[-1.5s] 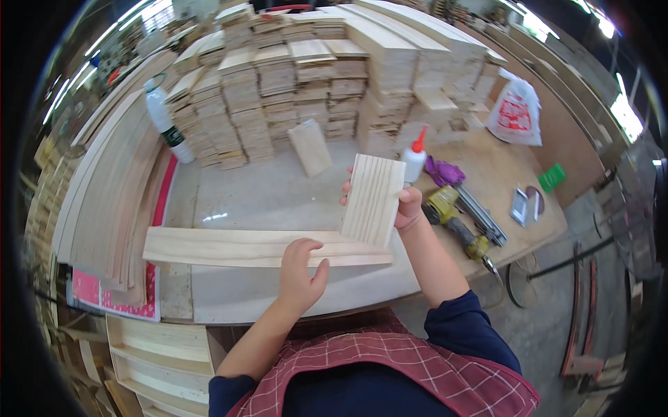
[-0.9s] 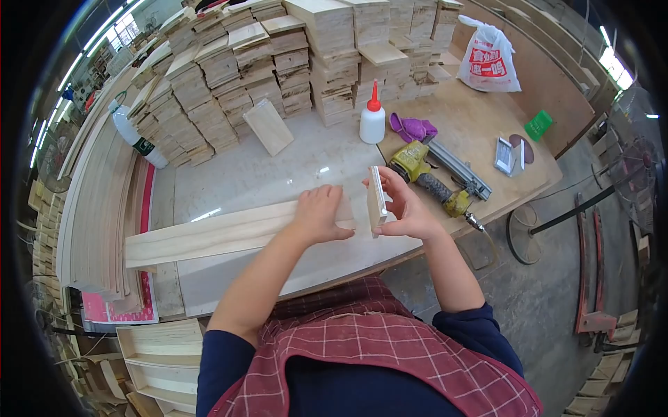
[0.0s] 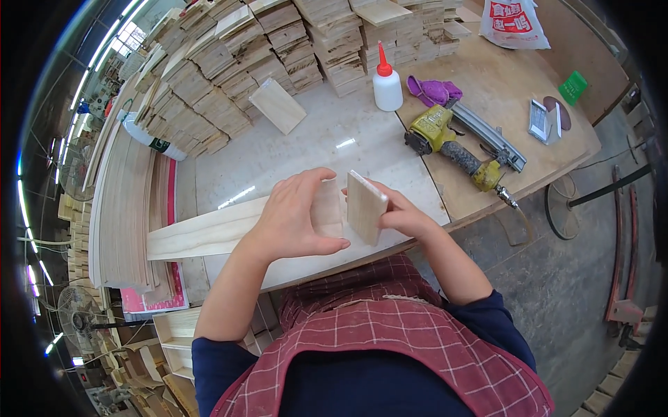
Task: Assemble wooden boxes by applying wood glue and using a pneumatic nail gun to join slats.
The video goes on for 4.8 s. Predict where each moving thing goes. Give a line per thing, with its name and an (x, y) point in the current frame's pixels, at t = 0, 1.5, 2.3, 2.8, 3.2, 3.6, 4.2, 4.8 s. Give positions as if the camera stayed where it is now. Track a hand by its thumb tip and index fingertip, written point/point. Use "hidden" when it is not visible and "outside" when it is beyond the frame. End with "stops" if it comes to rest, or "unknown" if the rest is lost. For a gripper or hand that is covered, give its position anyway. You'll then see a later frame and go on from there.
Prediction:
long wooden slat with attached end piece: (242, 224) (250, 225) (252, 223) (252, 223) (252, 222) (252, 222) (260, 218) (218, 231)
short wooden end board: (365, 207) (353, 214) (354, 215) (354, 214) (354, 214) (353, 215) (361, 212) (361, 237)
left hand: (340, 242)/(332, 175) (343, 238)/(341, 184) (346, 242)/(340, 185) (343, 240)/(339, 185) (342, 241)/(338, 184) (342, 240)/(337, 185) (347, 236)/(344, 184) (365, 228)/(357, 180)
right hand: (375, 226)/(354, 182) (357, 248)/(342, 185) (353, 247)/(343, 184) (352, 246)/(343, 184) (352, 246)/(342, 185) (352, 246)/(342, 185) (357, 246)/(349, 182) (470, 140)/(466, 144)

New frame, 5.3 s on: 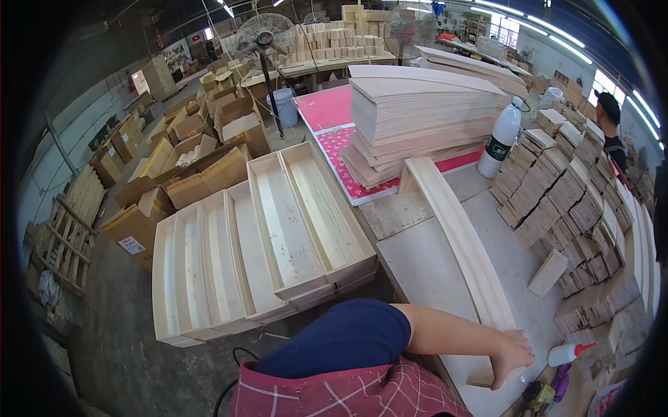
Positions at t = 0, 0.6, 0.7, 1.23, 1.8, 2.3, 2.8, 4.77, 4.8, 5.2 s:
long wooden slat with attached end piece: (466, 242) (465, 244) (466, 250) (478, 280) (479, 279) (479, 279) (480, 283) (470, 300) (469, 302) (474, 323)
short wooden end board: (482, 378) (482, 381) (482, 381) (485, 380) (485, 380) (485, 381) (486, 382) (548, 385) (544, 387) (546, 395)
yellow-green pneumatic nail gun: (539, 398) (550, 415) (554, 411) (562, 392) (562, 392) (550, 405) (554, 406) (537, 409) stops
left hand: (488, 386)/(520, 365) (489, 392)/(516, 374) (489, 387)/(510, 371) (488, 384)/(516, 365) (488, 381)/(514, 364) (486, 384)/(514, 366) (485, 383)/(518, 363) (491, 355)/(498, 350) (487, 357)/(494, 352) (465, 341)/(486, 320)
right hand: (524, 411)/(533, 407) outside (548, 414)/(552, 412) (543, 411)/(545, 409) (537, 415)/(540, 415) outside outside (551, 415)/(558, 412) (549, 412)/(556, 409) (567, 390)/(575, 389)

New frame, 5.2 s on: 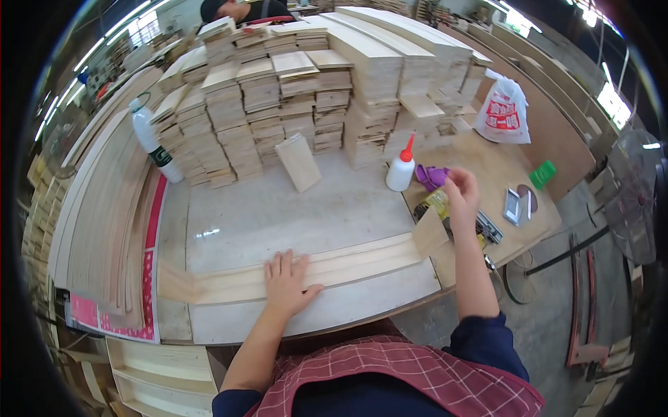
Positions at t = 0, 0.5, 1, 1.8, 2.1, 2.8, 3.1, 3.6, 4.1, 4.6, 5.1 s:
short wooden end board: (429, 232) (422, 246) stops
white glue bottle with red nozzle: (401, 171) (411, 171) (419, 164) (501, 194) (490, 184) (162, 244) (159, 244) (156, 247) (154, 242) (159, 221) (220, 172)
left hand: (321, 287)/(307, 258) (325, 291)/(304, 259) (327, 284)/(307, 256) (330, 286)/(309, 260) (328, 290)/(307, 263) (334, 293)/(312, 265) unknown
right hand: (444, 183)/(450, 173) (414, 172)/(409, 157) (420, 171)/(416, 161) (516, 202)/(507, 183) (519, 188)/(501, 157) (142, 271)/(147, 219) (138, 273)/(141, 219) (138, 279)/(134, 222) (135, 273)/(133, 217) (137, 248)/(143, 196) (224, 154)/(214, 149)

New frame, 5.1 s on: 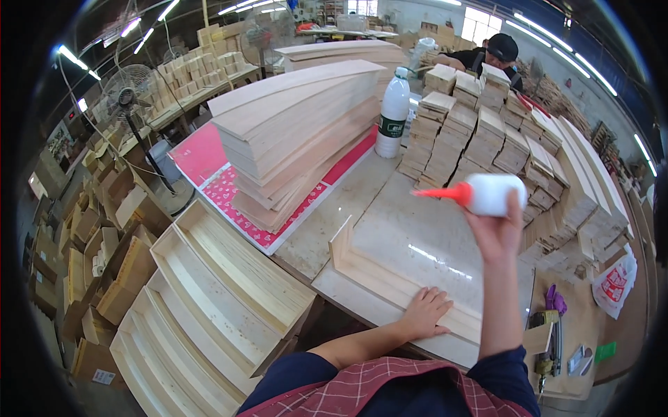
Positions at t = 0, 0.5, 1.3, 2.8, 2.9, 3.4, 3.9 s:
white glue bottle with red nozzle: (488, 195) (597, 327) (591, 329) (586, 346) (587, 349) (573, 317) (542, 285)
right hand: (517, 194)/(498, 179) (602, 332)/(604, 313) (584, 328)/(599, 320) (583, 348)/(592, 336) (583, 352)/(591, 339) (581, 315)/(573, 306) (544, 287)/(541, 277)

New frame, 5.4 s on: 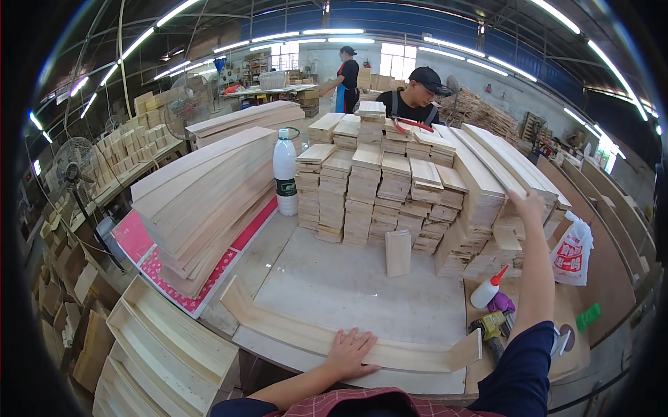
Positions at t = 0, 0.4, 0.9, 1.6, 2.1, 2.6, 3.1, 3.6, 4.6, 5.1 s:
long plain wooden slat: (491, 162) (499, 168) (510, 170) (387, 244) (351, 270) (386, 287) (396, 299) (342, 284) (394, 333) (406, 344)
left hand: (378, 367)/(375, 337) (383, 363)/(380, 334) (384, 361)/(379, 333) (490, 359)/(521, 314) (480, 367)/(494, 325) (470, 369)/(491, 331) (459, 365)/(483, 326) (441, 374)/(457, 342) (461, 381)/(473, 340) (460, 378)/(471, 337)
right hand: (512, 194)/(532, 196) (536, 206)/(533, 214) (554, 217)/(549, 214) (518, 312)/(515, 294) (489, 336)/(488, 319) (486, 344)/(484, 325) (505, 341)/(508, 324) (457, 372)/(475, 331) (452, 384)/(469, 342) (452, 380)/(471, 339)

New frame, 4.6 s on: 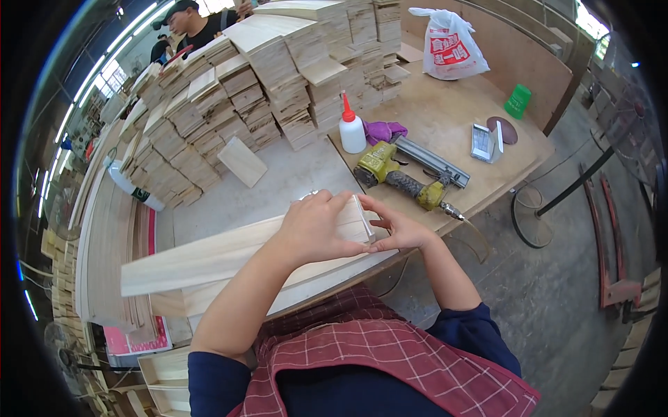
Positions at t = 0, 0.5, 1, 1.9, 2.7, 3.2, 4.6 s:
short wooden end board: (365, 219) (364, 218) (368, 221) (365, 221) (366, 220) (364, 221) (380, 222)
long plain wooden slat: (240, 251) (257, 253) (261, 257) (262, 255) (260, 255) (263, 255) (231, 265)
left hand: (362, 251)/(346, 197) (364, 246)/(345, 194) (360, 244)/(344, 193) (354, 242)/(336, 196) (351, 242)/(335, 197) (353, 242)/(337, 198) (373, 228)/(358, 199)
right hand: (371, 253)/(359, 196) (362, 251)/(353, 193) (360, 252)/(352, 196) (357, 247)/(363, 226) (359, 244)/(363, 227) (368, 243)/(366, 221) (377, 194)/(375, 190)

